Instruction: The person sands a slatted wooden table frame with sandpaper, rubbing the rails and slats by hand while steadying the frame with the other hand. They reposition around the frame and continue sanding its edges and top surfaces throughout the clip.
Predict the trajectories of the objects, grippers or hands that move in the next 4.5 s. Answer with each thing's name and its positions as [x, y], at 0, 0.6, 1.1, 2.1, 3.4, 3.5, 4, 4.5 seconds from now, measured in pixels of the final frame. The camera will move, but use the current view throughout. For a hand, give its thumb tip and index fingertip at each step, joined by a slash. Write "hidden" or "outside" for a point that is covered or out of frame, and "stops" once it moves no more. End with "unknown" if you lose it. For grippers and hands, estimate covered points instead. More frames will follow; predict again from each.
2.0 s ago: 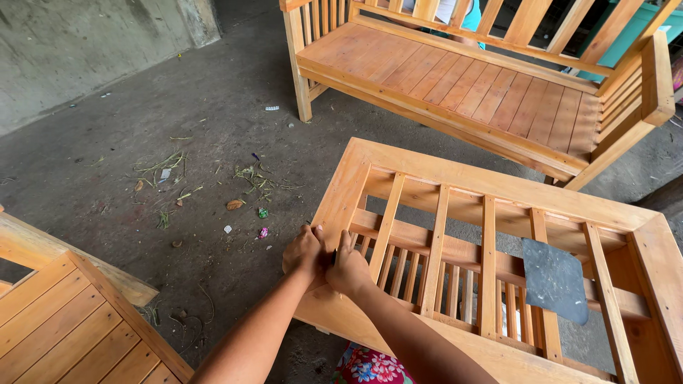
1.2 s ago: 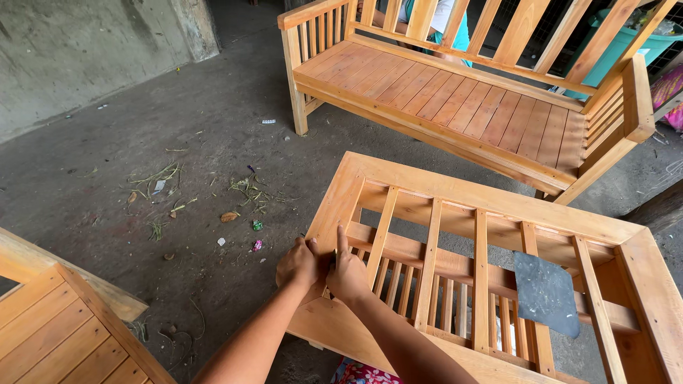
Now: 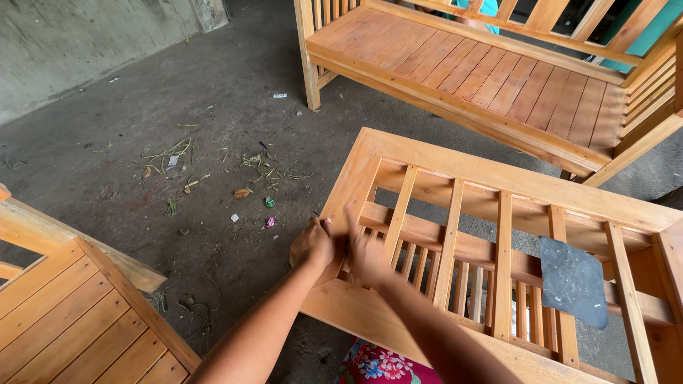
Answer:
small folded piece of sandpaper: [347, 254] [337, 264] [353, 223] [376, 162] [356, 184] [356, 190] [369, 167] [362, 188]
left hand: [327, 219]/[315, 227] [320, 217]/[315, 226] [322, 220]/[314, 228] [356, 237]/[319, 197] stops
right hand: [359, 254]/[356, 207] [345, 253]/[333, 212] [345, 266]/[327, 231] [380, 171]/[378, 168] [366, 194]/[362, 184] [367, 203]/[360, 194] [373, 174]/[372, 175] [367, 196]/[365, 197]

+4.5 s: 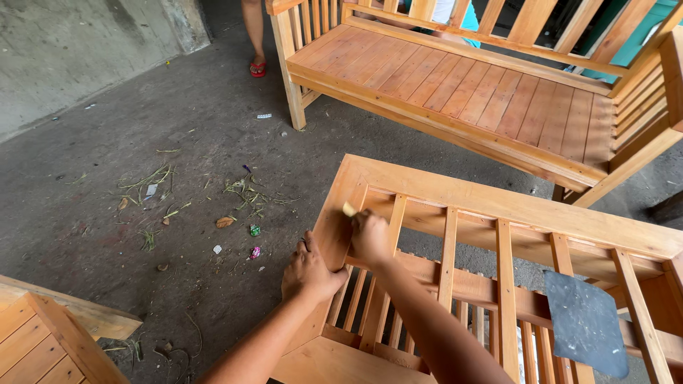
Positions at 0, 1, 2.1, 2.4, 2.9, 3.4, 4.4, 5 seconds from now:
small folded piece of sandpaper: [351, 213] [368, 192] [362, 220] [364, 215] [346, 222] [348, 195] [405, 362] [535, 379]
left hand: [344, 273]/[303, 230] [344, 273]/[303, 229] [345, 271]/[303, 227] [345, 272]/[305, 228] [346, 273]/[304, 227] [323, 240]/[305, 230] [345, 292]/[328, 253] [394, 354]/[385, 301]
right hand: [357, 221]/[354, 222] [369, 195]/[370, 192] [366, 224]/[368, 211] [367, 212]/[367, 199] [352, 237]/[347, 213] [355, 203]/[355, 191] outside/[397, 365] outside/[553, 375]

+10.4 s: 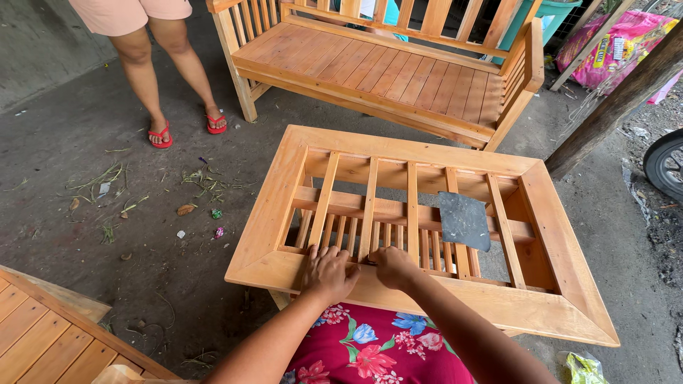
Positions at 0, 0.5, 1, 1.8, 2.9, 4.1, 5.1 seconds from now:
small folded piece of sandpaper: [370, 260] [381, 262] [371, 236] [355, 230] [353, 246] [348, 253] [351, 253]
left hand: [359, 267]/[344, 262] [358, 265]/[344, 261] [374, 251]/[372, 248] [350, 235]/[348, 215] [338, 247]/[348, 231] [331, 258]/[344, 256] [341, 259]/[345, 258]
right hand: [387, 266]/[378, 265] [394, 266]/[384, 265] [377, 240]/[378, 241] [363, 256]/[362, 234] [388, 251]/[403, 216] [395, 261]/[411, 230] [395, 260]/[411, 229]

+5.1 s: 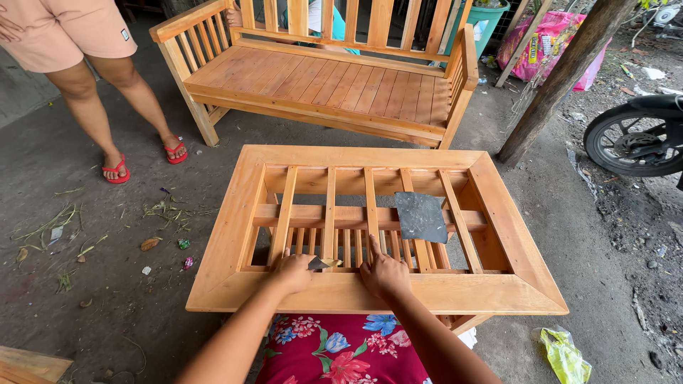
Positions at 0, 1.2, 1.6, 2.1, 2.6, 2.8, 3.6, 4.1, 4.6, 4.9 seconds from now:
small folded piece of sandpaper: [321, 263] [321, 268] [313, 267] [317, 273] [315, 272] [322, 271] [328, 270] [284, 255] [275, 267] [273, 270]
left hand: [312, 271]/[316, 270] [302, 273]/[313, 270] [295, 268]/[305, 269] [300, 275]/[312, 268] [304, 274]/[308, 278] [320, 277]/[317, 274] [309, 273]/[321, 274] [260, 257]/[271, 251] [246, 274]/[266, 270] [247, 273]/[262, 270]

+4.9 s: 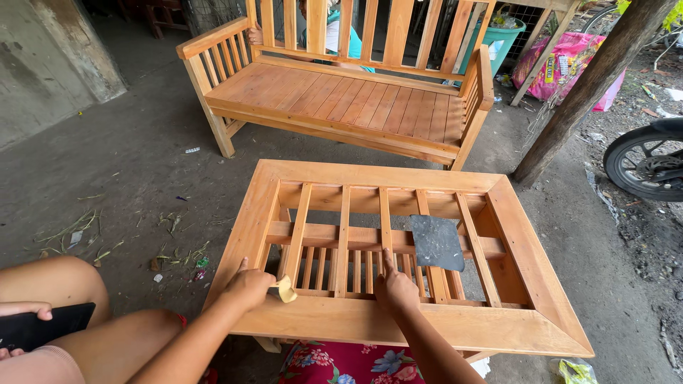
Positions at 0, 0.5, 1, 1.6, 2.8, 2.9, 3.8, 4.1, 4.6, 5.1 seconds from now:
small folded piece of sandpaper: [283, 289] [290, 285] [293, 281] [294, 278] [312, 273] [325, 276] [366, 252] [372, 258] [385, 259] [390, 255]
square sandpaper sheet, grey with tan back: [438, 243] [438, 243] [438, 243] [438, 243] [438, 243] [438, 243] [438, 243] [439, 243] [526, 222] [530, 259]
left hand: [256, 291]/[272, 288] [262, 291]/[273, 290] [269, 291]/[275, 290] [271, 284]/[274, 286] [290, 285]/[294, 281] [322, 283]/[317, 281] [360, 258]/[353, 257] [366, 263]/[360, 260] [373, 271]/[373, 266] [381, 267]/[380, 266]
right hand: [382, 278]/[390, 247] [381, 278]/[390, 247] [382, 278]/[390, 246] [383, 270]/[387, 235] [384, 269]/[388, 233] [383, 270]/[389, 233] [412, 270]/[408, 258] [419, 277]/[419, 252] [534, 240]/[550, 230] [475, 268]/[499, 242]

